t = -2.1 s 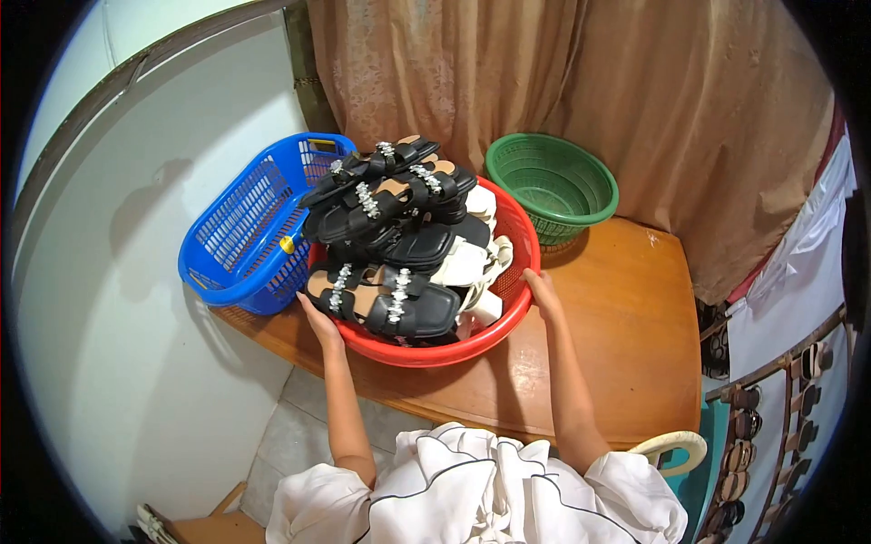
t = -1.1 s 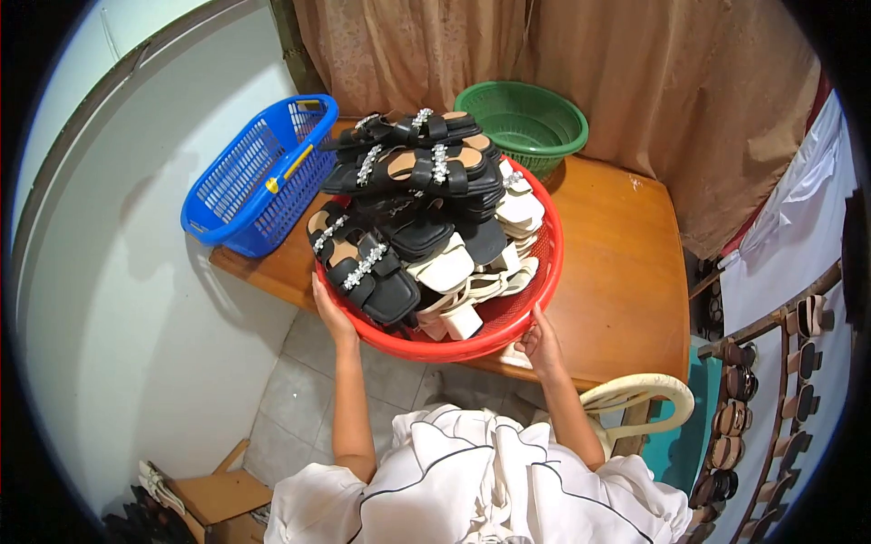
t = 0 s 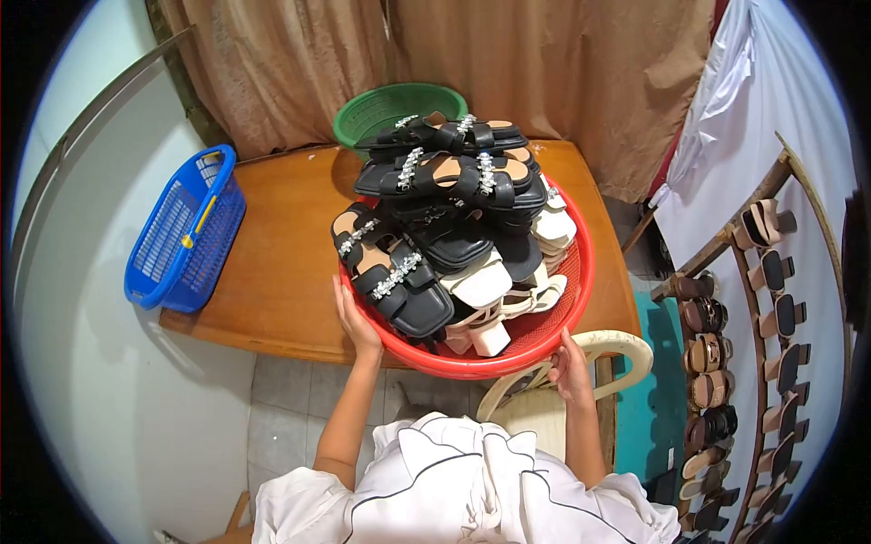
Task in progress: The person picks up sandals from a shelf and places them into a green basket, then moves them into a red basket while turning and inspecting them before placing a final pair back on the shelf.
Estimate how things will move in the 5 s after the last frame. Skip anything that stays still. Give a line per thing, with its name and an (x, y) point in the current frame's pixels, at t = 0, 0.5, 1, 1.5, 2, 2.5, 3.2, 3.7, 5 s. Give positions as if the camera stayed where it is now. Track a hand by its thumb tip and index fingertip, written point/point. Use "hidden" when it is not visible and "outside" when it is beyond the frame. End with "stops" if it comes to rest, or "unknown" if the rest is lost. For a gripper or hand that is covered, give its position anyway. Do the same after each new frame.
red round basket: (470, 276) (480, 265) (481, 265) (482, 265) (491, 265) stops
black rhinestone sandal pair: (442, 136) (442, 136) (442, 136) (459, 130) (450, 112) (447, 127) (719, 268) (840, 226) (822, 168)
left hand: (343, 291)/(339, 274) (343, 235)/(350, 223) (356, 238)/(347, 221) (359, 240)/(346, 217) (358, 162)/(346, 137) (383, 88)/(406, 74) (682, 92)/(683, 101) (792, 199)/(781, 204) (725, 116)/(715, 111)
right hand: (567, 330)/(551, 331) (523, 375)/(513, 389) (575, 181)/(566, 190) (543, 123)/(529, 146) (563, 123)/(558, 130) (599, 189)/(590, 187) (688, 338)/(697, 291) (800, 245)/(802, 237) (813, 154)/(808, 179)

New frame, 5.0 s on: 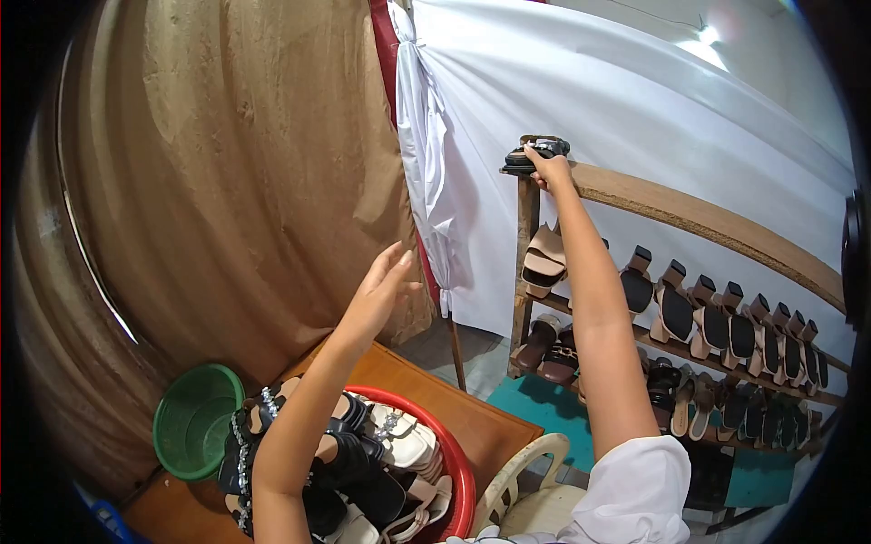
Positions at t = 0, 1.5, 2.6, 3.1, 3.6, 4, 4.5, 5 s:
black rhinestone sandal pair: (272, 456) (272, 456) (272, 456) (280, 462) (280, 466) (278, 481) (293, 499) (401, 474)
left hand: (405, 255)/(402, 246) (373, 298)/(378, 280) (208, 407)/(209, 381) (211, 447)/(205, 436) (200, 457)/(204, 449) (198, 461)/(193, 449) (188, 444)/(183, 428) (283, 362)/(284, 346)
right hand: (523, 146)/(535, 170) (518, 173)/(549, 159) (347, 448)/(341, 422) (333, 438)/(341, 437) (336, 441)/(338, 441) (355, 469)/(345, 452) (423, 505)/(405, 466) (522, 507)/(491, 457)

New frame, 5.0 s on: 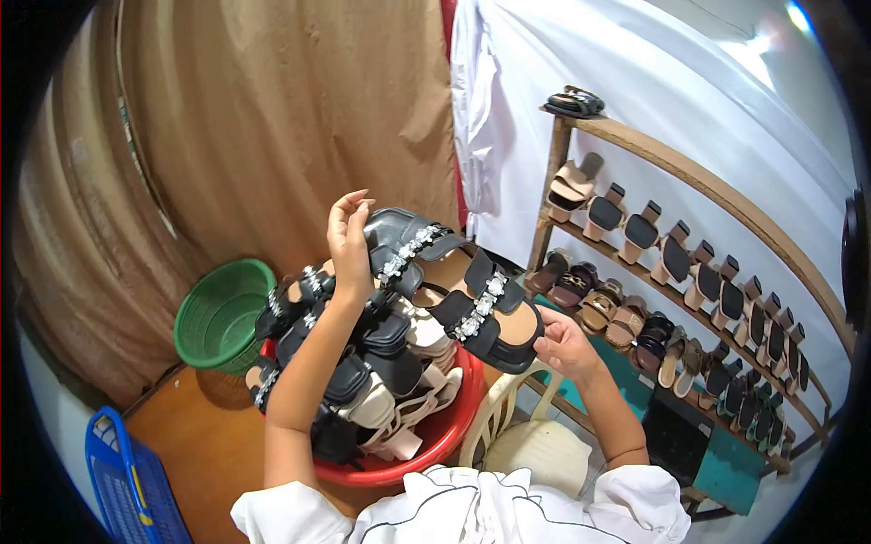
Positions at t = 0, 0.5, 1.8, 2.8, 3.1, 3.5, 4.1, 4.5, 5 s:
black rhinestone sandal pair: (452, 288) (546, 272) (573, 90) stops
left hand: (363, 205)/(365, 194) (486, 168)/(495, 165) (478, 148)/(486, 153) (397, 166)/(412, 164) (293, 216)/(314, 209) (227, 301)/(238, 287) (280, 359)/(263, 346) (296, 367)/(280, 344) (294, 369)/(278, 343)
right hand: (538, 344)/(514, 308) (610, 323)/(579, 281) (563, 83)/(564, 86) (460, 185)/(497, 151) (410, 275)/(433, 217) (386, 333)/(400, 283) (386, 273)/(397, 270) (380, 275)/(383, 284) (385, 276)/(388, 282)

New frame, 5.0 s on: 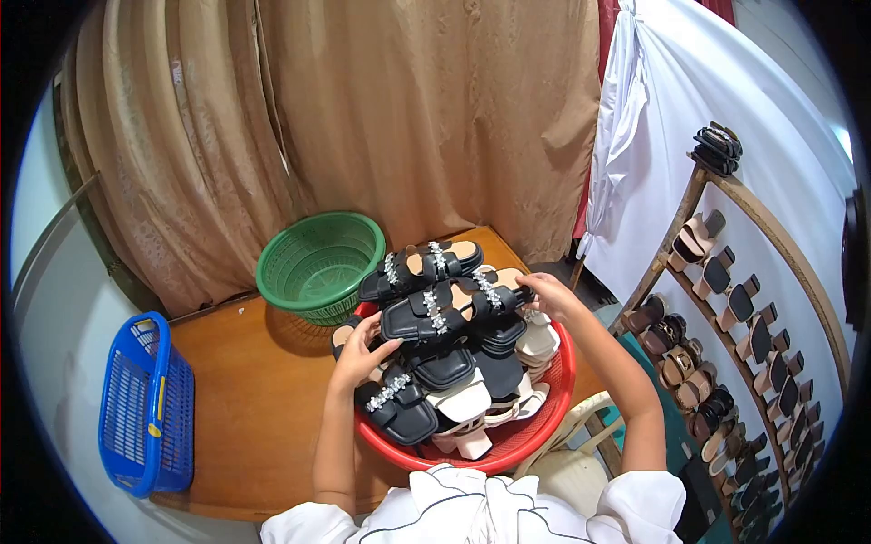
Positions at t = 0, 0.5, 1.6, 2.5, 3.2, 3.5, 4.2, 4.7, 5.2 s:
black rhinestone sandal pair: (456, 306) (483, 311) (651, 320) (766, 187) (750, 186) stops
left hand: (399, 345)/(388, 313) (410, 344)/(398, 298) (588, 258)/(589, 236) (672, 241)/(665, 228) (633, 216)/(629, 203) (629, 224)/(626, 212) (587, 235)/(583, 217) (463, 250)/(458, 231) (352, 270)/(333, 273)
right hand: (517, 277)/(515, 283) (563, 278)/(550, 285) (691, 382)/(683, 354) (760, 190)/(762, 194) (739, 175)/(749, 201) (745, 176)/(757, 208) (652, 228)/(691, 220) (537, 315)/(540, 285) (518, 344)/(516, 323)

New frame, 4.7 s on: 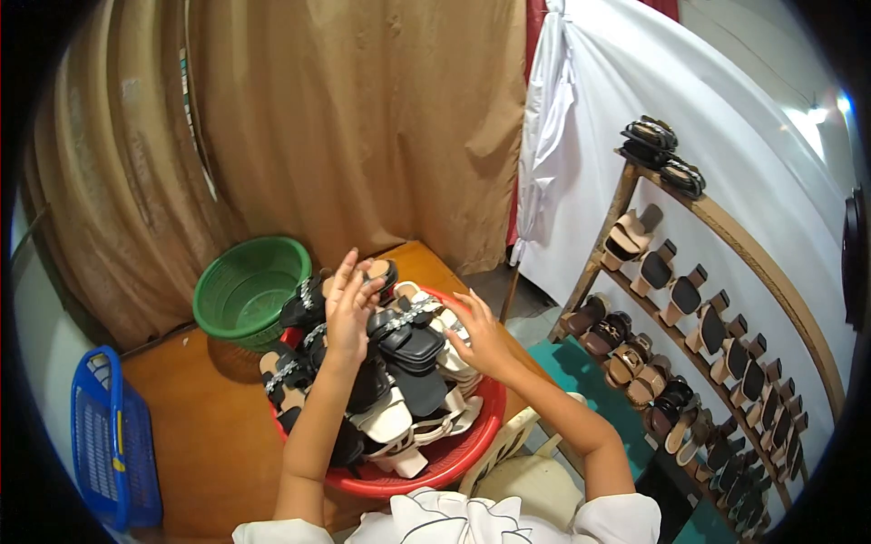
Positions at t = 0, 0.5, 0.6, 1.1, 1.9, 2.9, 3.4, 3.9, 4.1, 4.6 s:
black rhinestone sandal pair: (333, 292) (333, 292) (333, 292) (339, 292) (355, 273) (533, 371) (664, 294) (698, 154) (692, 153) (687, 161)
left hand: (357, 273)/(356, 253) (269, 297)/(255, 300) (275, 299)/(266, 309) (283, 300)/(294, 307) (279, 273)/(283, 263) (483, 303)/(492, 300) (583, 225)/(586, 243) (576, 239)/(583, 253) (564, 258)/(576, 274) (543, 271)/(562, 290)
right hand: (449, 332)/(449, 301) (435, 362)/(430, 340) (436, 363)/(431, 341) (436, 365)/(431, 341) (477, 338)/(475, 318) (591, 433)/(578, 391) (668, 377)/(669, 336) (698, 154)/(692, 157) (689, 148)/(685, 152) (686, 149)/(680, 170)

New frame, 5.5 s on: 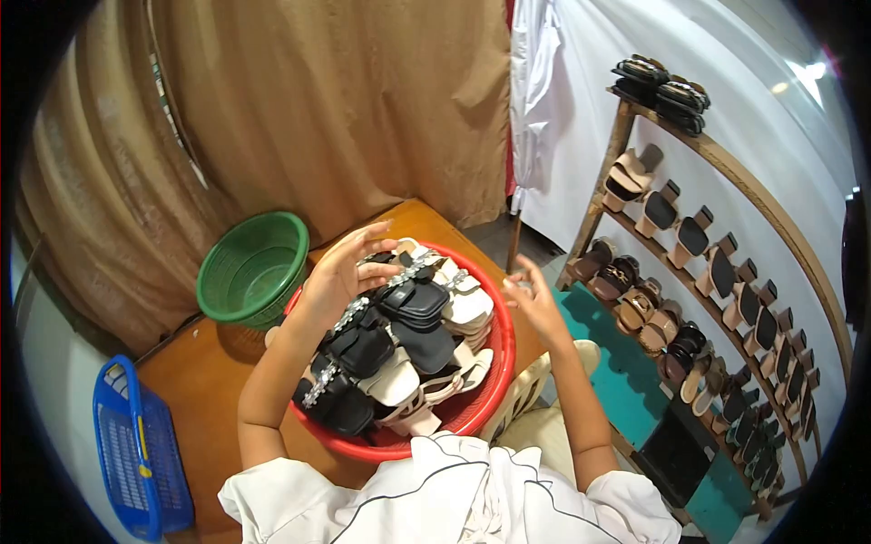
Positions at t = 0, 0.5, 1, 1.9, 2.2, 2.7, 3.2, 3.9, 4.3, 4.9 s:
black rhinestone sandal pair: (404, 290) (404, 290) (404, 290) (392, 278) (387, 278) (441, 309) (485, 357) (487, 291) (439, 293) (563, 235)
left hand: (360, 236)/(386, 227) (312, 337)/(312, 317) (314, 256)/(312, 250) (344, 239)/(326, 237) (332, 237)/(316, 223) (434, 324)/(436, 294) (513, 407)/(544, 380) (482, 326)/(476, 271) (436, 279)/(437, 275) (518, 278)/(527, 255)
right hand: (505, 284)/(518, 256) (465, 327)/(467, 312) (455, 339)/(458, 328) (457, 339)/(459, 331) (457, 338)/(459, 330) (459, 354)/(462, 330) (469, 351)/(473, 317) (459, 360)/(465, 339) (469, 355)/(461, 349) (603, 320)/(597, 309)

